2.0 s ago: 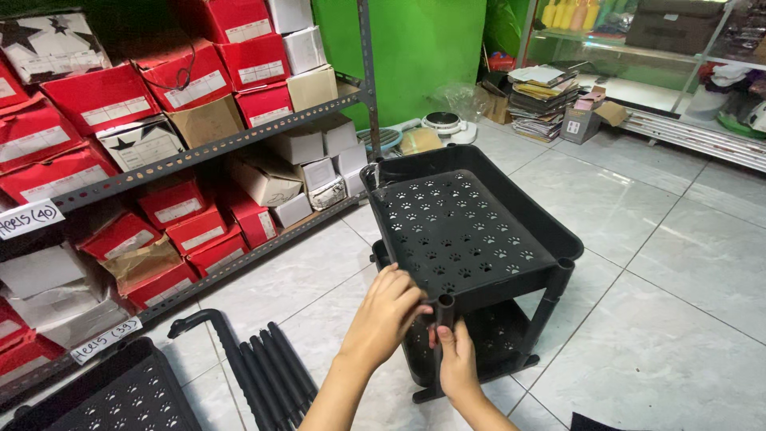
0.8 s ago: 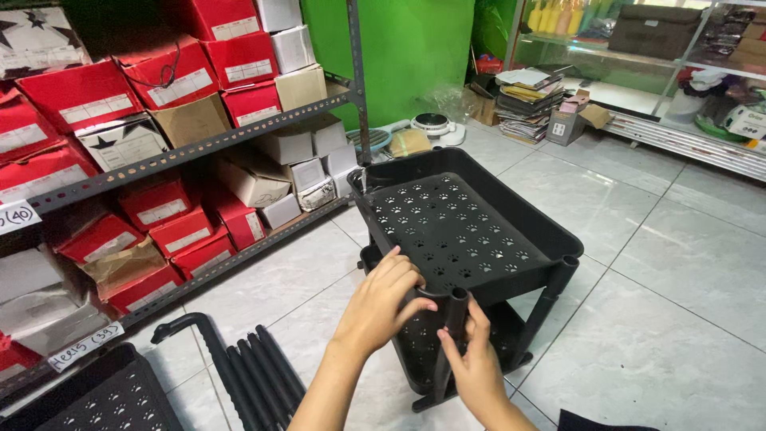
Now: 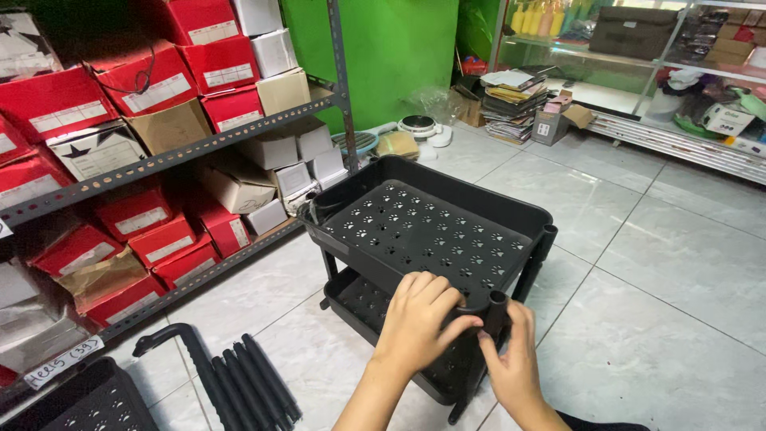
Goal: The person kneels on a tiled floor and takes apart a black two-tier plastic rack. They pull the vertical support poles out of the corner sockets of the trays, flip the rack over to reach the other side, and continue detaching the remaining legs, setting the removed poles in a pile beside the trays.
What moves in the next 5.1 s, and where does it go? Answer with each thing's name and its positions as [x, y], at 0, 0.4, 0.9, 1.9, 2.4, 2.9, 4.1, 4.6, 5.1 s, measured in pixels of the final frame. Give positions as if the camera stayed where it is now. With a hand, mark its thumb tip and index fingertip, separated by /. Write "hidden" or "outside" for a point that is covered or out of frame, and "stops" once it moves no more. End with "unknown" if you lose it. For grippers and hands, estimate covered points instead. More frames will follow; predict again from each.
black paw-print tray with taped corner: [429, 236] [428, 237] [424, 233] [428, 238] [431, 238] [435, 236] [445, 234] [444, 235] [422, 228]
black rack base tray with upright poles: [395, 328] [401, 334] [411, 333] [401, 331] [422, 334] [427, 335] [434, 330] [433, 331] [409, 332]
left hand: [482, 323]/[456, 308] [414, 296]/[404, 271] [437, 292]/[424, 279] [380, 276]/[374, 266] [412, 290]/[412, 280] [382, 305]/[376, 288] [439, 320]/[437, 303] [399, 320]/[388, 298] [402, 342]/[395, 301]
right hand: [482, 333]/[504, 297] [417, 350]/[419, 307] [458, 323]/[456, 293] [420, 316]/[415, 267] [455, 307]/[451, 272] [399, 316]/[405, 275] [454, 306]/[452, 285] [421, 329]/[425, 315] [432, 324]/[445, 315]

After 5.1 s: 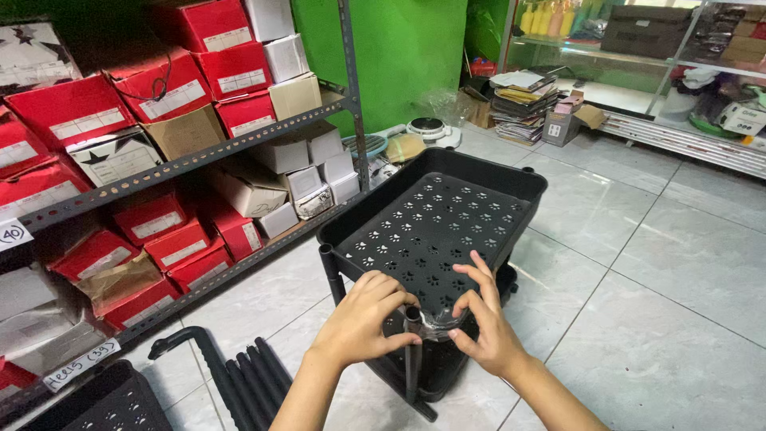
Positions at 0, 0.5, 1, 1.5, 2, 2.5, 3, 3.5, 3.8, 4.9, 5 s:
left hand: [419, 345]/[411, 304] [431, 337]/[422, 298] [453, 328]/[445, 289] [448, 319]/[441, 291] [461, 318]/[450, 290] [464, 312]/[454, 286] [440, 292]/[421, 275] [463, 289]/[441, 283] [455, 288]/[442, 276] [419, 310]/[411, 285] [430, 312]/[420, 286]
right hand: [447, 327]/[460, 318] [448, 330]/[482, 288] [467, 323]/[494, 297] [454, 326]/[441, 313] [467, 324]/[449, 330] [475, 320]/[454, 339] [463, 325]/[453, 334] [488, 317]/[478, 320] [475, 329]/[525, 306] [450, 329]/[473, 280] [454, 328]/[479, 278]

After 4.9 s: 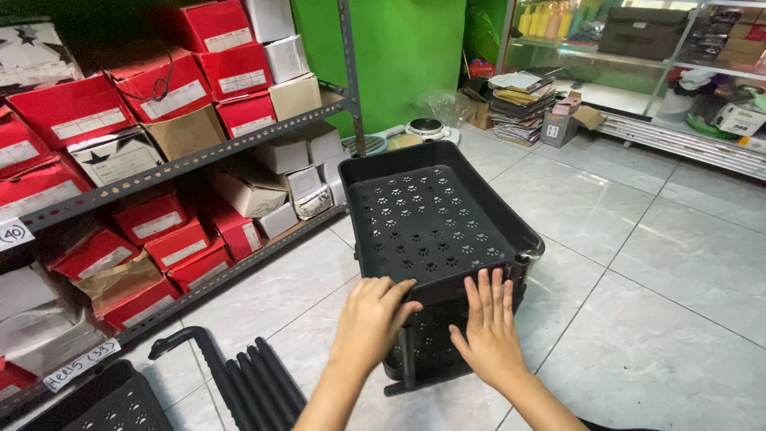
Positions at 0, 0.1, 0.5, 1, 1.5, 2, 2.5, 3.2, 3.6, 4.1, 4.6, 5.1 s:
black paw-print tray with taped corner: [433, 219] [433, 220] [434, 220] [432, 222] [431, 217] [434, 220] [437, 226] [431, 231] [410, 240] [413, 244] [415, 242] [425, 246]
black rack base tray with upright poles: [431, 323] [435, 325] [441, 325] [441, 325] [442, 325] [441, 322] [434, 321] [430, 323] [407, 322] [409, 327] [408, 331] [428, 328]
left hand: [419, 307]/[410, 281] [429, 308]/[419, 283] [420, 319]/[416, 285] [403, 307]/[400, 297] [403, 294]/[397, 284] [425, 305]/[417, 295] [442, 315]/[431, 301] [435, 324]/[413, 297] [488, 335]/[458, 317] [455, 322]/[438, 300] [397, 290]/[388, 278] [429, 295]/[441, 275]
right hand: [450, 327]/[472, 277] [454, 325]/[479, 275] [437, 330]/[475, 293] [426, 320]/[412, 311] [425, 311]/[416, 324] [447, 315]/[437, 317] [440, 337]/[480, 308] [439, 332]/[492, 289] [485, 342]/[516, 284] [463, 345]/[526, 305] [450, 327]/[457, 293] [491, 295]/[503, 258]

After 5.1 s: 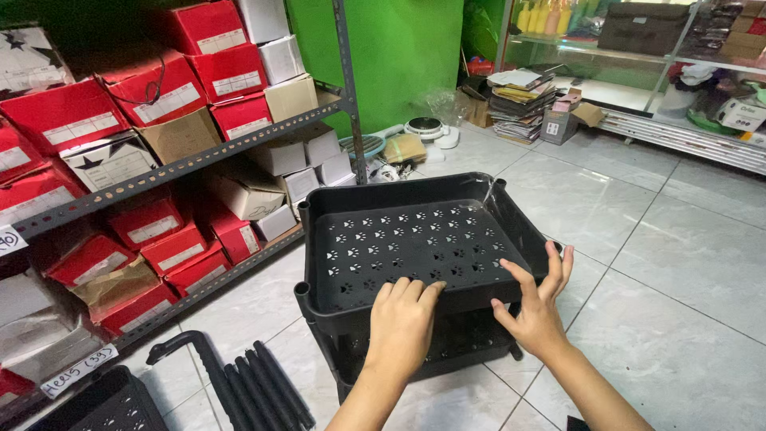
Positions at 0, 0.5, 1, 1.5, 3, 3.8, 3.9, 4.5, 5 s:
black paw-print tray with taped corner: [421, 251] [419, 251] [425, 251] [428, 246] [439, 245] [436, 245] [437, 246] [443, 242] [441, 239]
left hand: [426, 303]/[438, 281] [412, 317]/[423, 287] [346, 321]/[338, 312] [399, 331]/[390, 321] [410, 339]/[404, 307] [410, 334]/[404, 303] [410, 334]/[404, 304] [392, 340]/[395, 280] [379, 300]/[381, 278]
right hand: [490, 300]/[501, 263] [422, 325]/[432, 285] [371, 327]/[383, 291] [417, 326]/[426, 296] [426, 335]/[469, 311] [436, 338]/[486, 285] [435, 345]/[454, 278] [422, 343]/[432, 319] [410, 345]/[412, 304]

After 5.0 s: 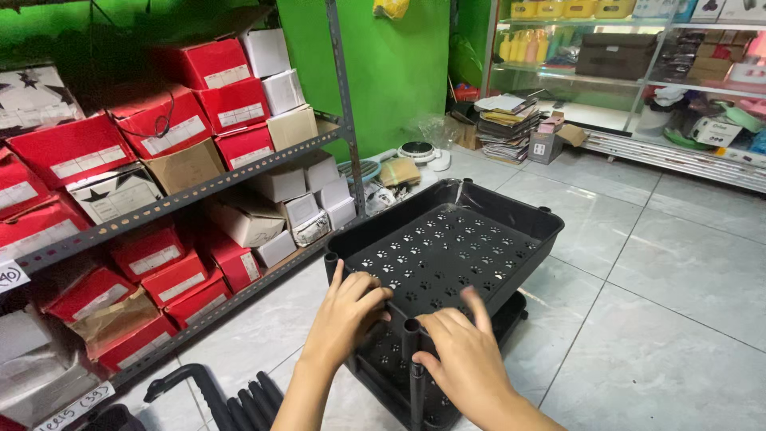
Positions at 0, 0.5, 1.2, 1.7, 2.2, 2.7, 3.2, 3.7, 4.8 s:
black paw-print tray with taped corner: [443, 255] [436, 257] [428, 253] [435, 251] [424, 250] [246, 322] outside outside outside
black rack base tray with upright poles: [431, 350] [423, 356] [415, 366] [415, 369] [403, 343] stops
left hand: [386, 317]/[387, 295] [396, 323]/[399, 303] [422, 334]/[431, 313] [430, 329]/[440, 306] [419, 331]/[430, 311] [324, 377]/[328, 354] outside outside outside
right hand: [419, 359]/[419, 318] [435, 366]/[431, 328] [476, 360]/[463, 327] [487, 351]/[473, 318] [483, 343]/[466, 319] [398, 367]/[376, 352] outside outside outside

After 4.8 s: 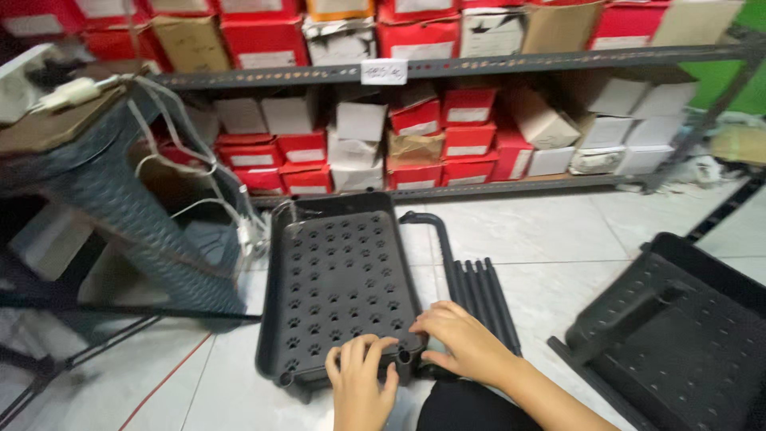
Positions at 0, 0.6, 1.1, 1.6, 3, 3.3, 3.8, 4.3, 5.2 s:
black paw-print tray with taped corner: [337, 290] [654, 319] stops
black rack base tray with upright poles: [676, 341] [676, 341] [721, 347] [709, 346] [731, 352] stops
left hand: [393, 370]/[392, 343] [635, 384]/[648, 354] outside/[706, 407] outside/[668, 420] [649, 421]/[648, 417] [650, 420]/[650, 415] [652, 421]/[654, 411] [647, 419]/[647, 411] [646, 417]/[653, 407]
right hand: [425, 360]/[415, 331] [711, 339]/[731, 327] outside [739, 399]/[751, 404] [740, 427]/[739, 412] [723, 430]/[755, 410] outside/[746, 416] [698, 430]/[723, 421] outside/[704, 427]

